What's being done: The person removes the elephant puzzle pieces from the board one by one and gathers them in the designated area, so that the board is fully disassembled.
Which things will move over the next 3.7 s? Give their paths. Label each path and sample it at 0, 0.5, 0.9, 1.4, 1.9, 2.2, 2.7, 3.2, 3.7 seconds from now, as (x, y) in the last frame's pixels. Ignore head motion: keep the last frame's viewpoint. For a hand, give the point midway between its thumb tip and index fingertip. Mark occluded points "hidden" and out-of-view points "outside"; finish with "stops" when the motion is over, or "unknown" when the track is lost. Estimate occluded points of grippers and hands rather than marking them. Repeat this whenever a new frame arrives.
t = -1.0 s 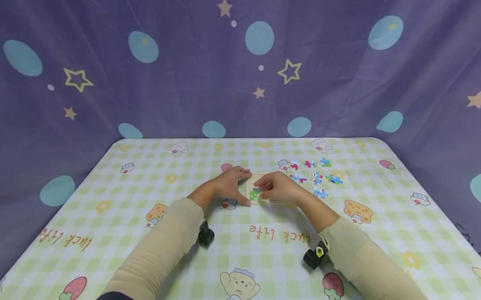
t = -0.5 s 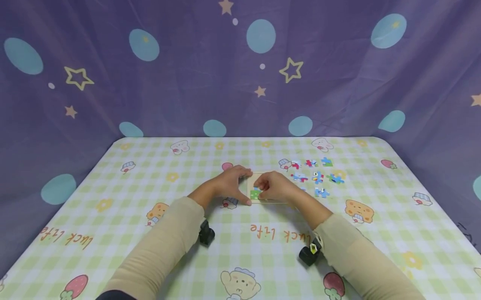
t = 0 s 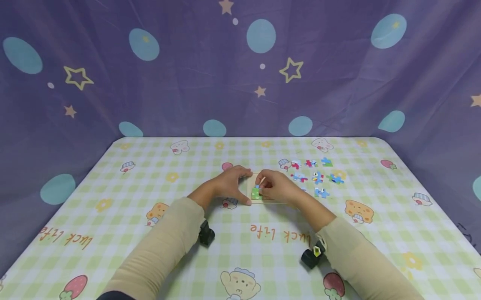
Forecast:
green puzzle piece: (256, 193) (262, 192) (269, 190) (287, 185) (300, 183) (310, 186) (326, 190) (337, 195) (337, 195)
right hand: (253, 189) (259, 187) (267, 185) (286, 180) (300, 178) (308, 179) (323, 182) (333, 188) (336, 187)

